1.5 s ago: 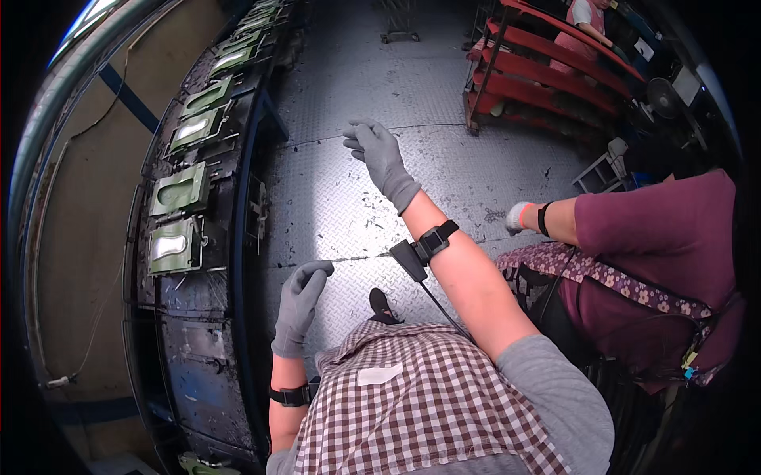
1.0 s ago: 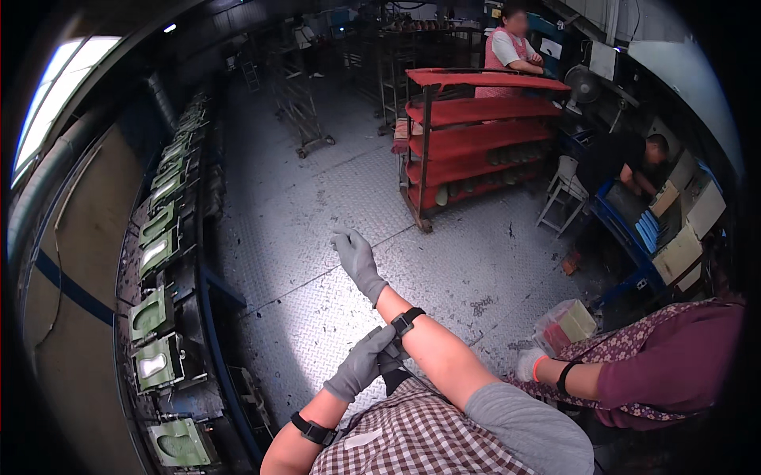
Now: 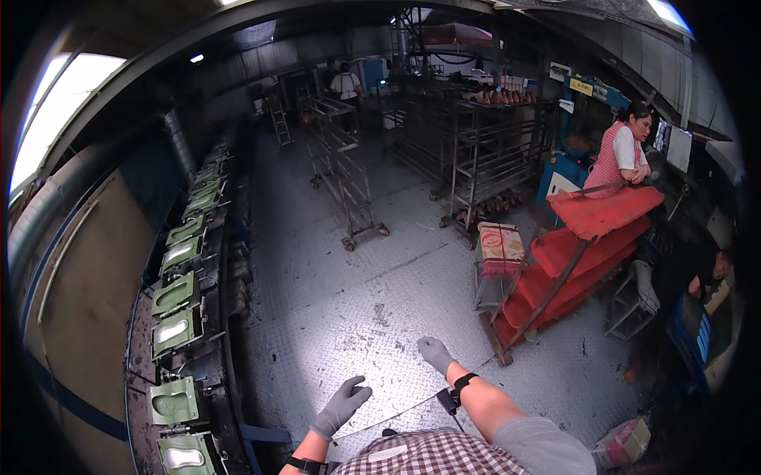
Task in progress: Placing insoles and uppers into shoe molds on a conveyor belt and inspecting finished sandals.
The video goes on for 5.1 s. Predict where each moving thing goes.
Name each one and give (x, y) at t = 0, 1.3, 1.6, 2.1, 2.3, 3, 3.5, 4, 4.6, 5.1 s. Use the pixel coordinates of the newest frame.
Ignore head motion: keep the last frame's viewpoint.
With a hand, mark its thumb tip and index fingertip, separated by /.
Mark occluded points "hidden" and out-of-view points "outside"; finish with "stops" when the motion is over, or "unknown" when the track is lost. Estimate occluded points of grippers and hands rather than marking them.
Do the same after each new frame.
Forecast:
left hand: (371, 390)/(363, 378) (245, 279)/(244, 281) (261, 210)/(261, 214) (244, 192)/(244, 197) (238, 189)/(239, 192) (262, 146)/(263, 146) (253, 161)/(254, 164) (285, 130)/(286, 132) (275, 136)/(275, 139) (304, 117)/(304, 119)
right hand: (418, 342)/(416, 345) (331, 245)/(333, 248) (356, 241)/(356, 246) (310, 183)/(312, 187) (294, 151)/(297, 151) (310, 126)/(316, 123) (314, 137)/(317, 137) (317, 140)/(321, 143) (322, 116)/(325, 118) (325, 106)/(327, 108)

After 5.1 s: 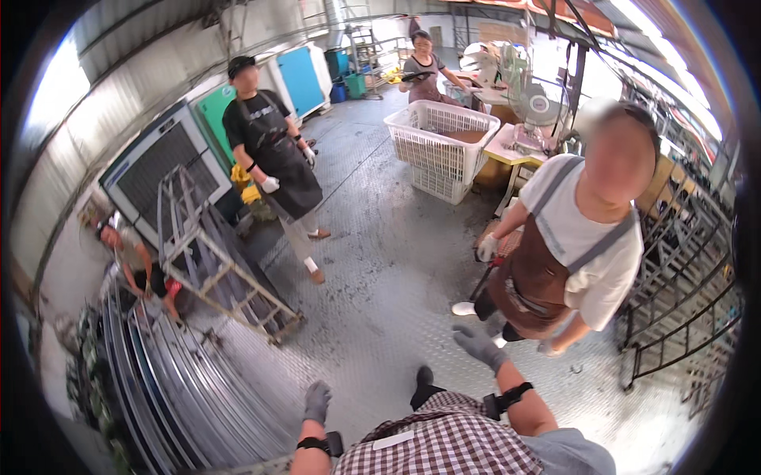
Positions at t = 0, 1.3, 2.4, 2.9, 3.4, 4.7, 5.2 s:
brown strap sandal with black sole: (417, 76) (417, 76) (399, 81) (403, 87) (404, 88) (411, 85) (412, 88)
left hand: (327, 391)/(328, 389) (339, 144)/(339, 144) (405, 92)/(411, 97) (413, 100)/(417, 105) (416, 101)/(417, 107) (416, 98)/(420, 101) (409, 105)/(415, 99)
right hand: (455, 337)/(454, 329) (398, 113)/(402, 118) (410, 94)/(412, 99) (411, 100)/(413, 105) (415, 100)/(414, 105) (416, 102)/(419, 107) (415, 113)/(420, 108)

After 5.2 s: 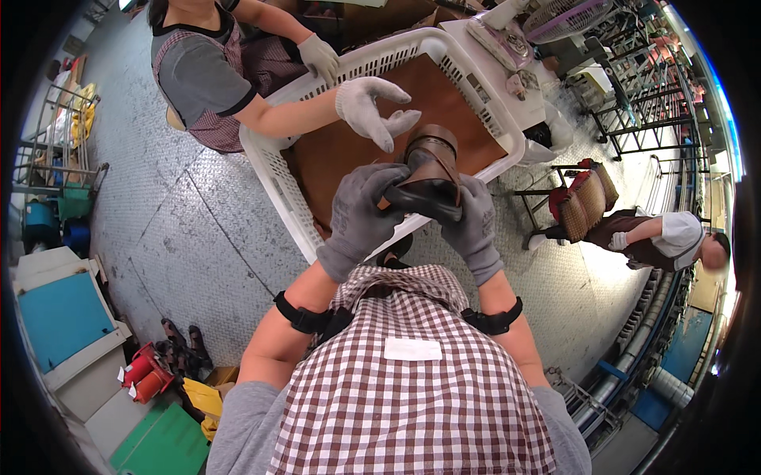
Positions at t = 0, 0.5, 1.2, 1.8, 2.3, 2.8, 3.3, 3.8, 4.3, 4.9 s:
brown strap sandal with black sole: (428, 178) (428, 182) (428, 175) (428, 172) (414, 198) (412, 211) (396, 212) (389, 192) (393, 198) (394, 192)
left hand: (404, 207)/(402, 172) (408, 207)/(406, 178) (413, 209)/(409, 194) (410, 210)/(410, 198) (389, 160)/(383, 140) (389, 166)/(388, 168) (345, 167)/(367, 181) (343, 188)/(346, 156) (358, 191)/(370, 174) (377, 159)/(377, 161)
right hand: (438, 205)/(445, 182) (434, 208)/(446, 181) (444, 192)/(455, 176) (446, 189)/(458, 179) (436, 184)/(435, 176) (430, 187)/(430, 183) (419, 186)/(415, 184) (411, 173)/(405, 175) stops

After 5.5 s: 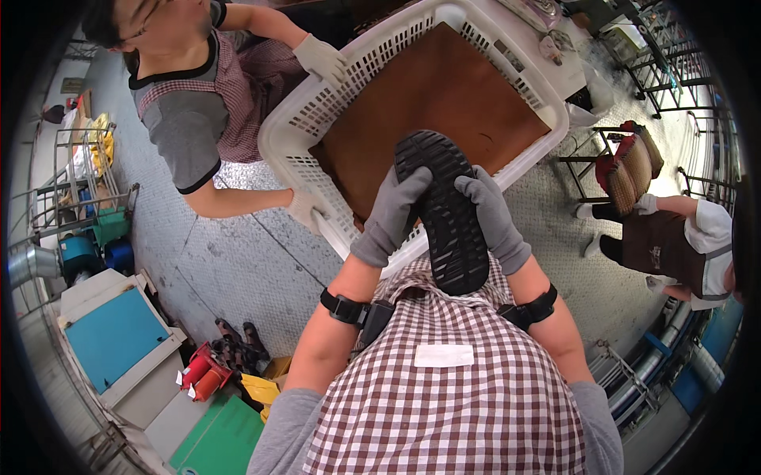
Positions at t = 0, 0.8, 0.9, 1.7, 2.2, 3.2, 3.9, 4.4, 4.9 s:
brown strap sandal with black sole: (447, 211) (446, 208) (444, 208) (434, 208) (435, 205) (435, 205) (445, 197) (455, 205) (477, 207)
left hand: (420, 165)/(433, 155) (424, 179)/(439, 165) (423, 181)/(437, 168) (407, 179)/(422, 169) (400, 167)/(419, 162) (420, 166)/(436, 143) (452, 180)/(449, 144) (434, 167)/(452, 152) (475, 168)/(490, 155)
right hand: (461, 179)/(455, 179) (462, 169)/(445, 167) (460, 168)/(443, 168) (457, 162)/(435, 162) (461, 160)/(441, 160) (458, 163)/(441, 167) (469, 167)/(461, 173) (485, 167)/(472, 174) (495, 173)/(491, 171)

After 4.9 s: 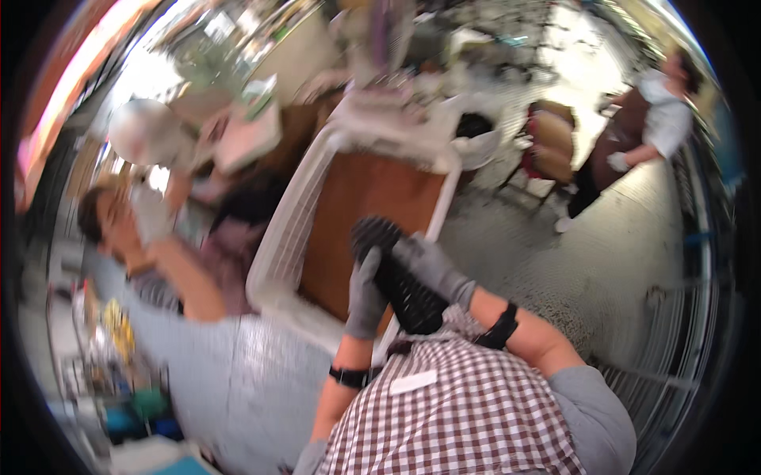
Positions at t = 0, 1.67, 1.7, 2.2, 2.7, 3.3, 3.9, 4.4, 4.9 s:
brown strap sandal with black sole: (401, 277) (613, 219) (613, 216) (589, 150) (595, 143) (596, 143) (650, 193) (677, 261) (679, 244)
left hand: (373, 252)/(383, 237) (605, 185)/(612, 190) (608, 185)/(615, 187) (584, 126)/(584, 130) (585, 116)/(595, 124) (585, 118)/(595, 125) (615, 121)/(628, 140) (677, 221)/(686, 223) (682, 242)/(691, 233)
right hand: (400, 246)/(403, 245) (626, 205)/(614, 200) (624, 202)/(612, 198) (597, 140)/(590, 147) (606, 135)/(598, 137) (608, 135)/(600, 138) (662, 178)/(654, 180) (684, 247)/(686, 260) (692, 248)/(690, 258)

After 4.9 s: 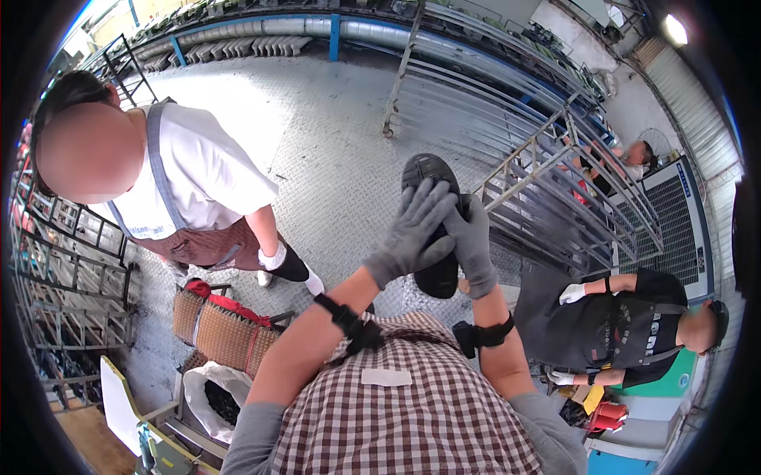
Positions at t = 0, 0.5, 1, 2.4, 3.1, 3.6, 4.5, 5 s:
brown strap sandal with black sole: (432, 226) (419, 223) (400, 229) (414, 225) (410, 235) (235, 261) stops
left hand: (436, 226)/(419, 182) (400, 216)/(415, 209) (363, 226)/(385, 220) (382, 233)/(388, 222) (377, 242)/(383, 232) (344, 233)/(360, 233) (293, 299)/(300, 303) (293, 298)/(300, 302)
right hand: (450, 201)/(457, 203) (436, 196)/(434, 202) (405, 195)/(395, 200) (433, 193)/(421, 203) (426, 200)/(415, 213) (450, 199)/(440, 197) (431, 260)/(423, 263) (420, 254)/(413, 256)

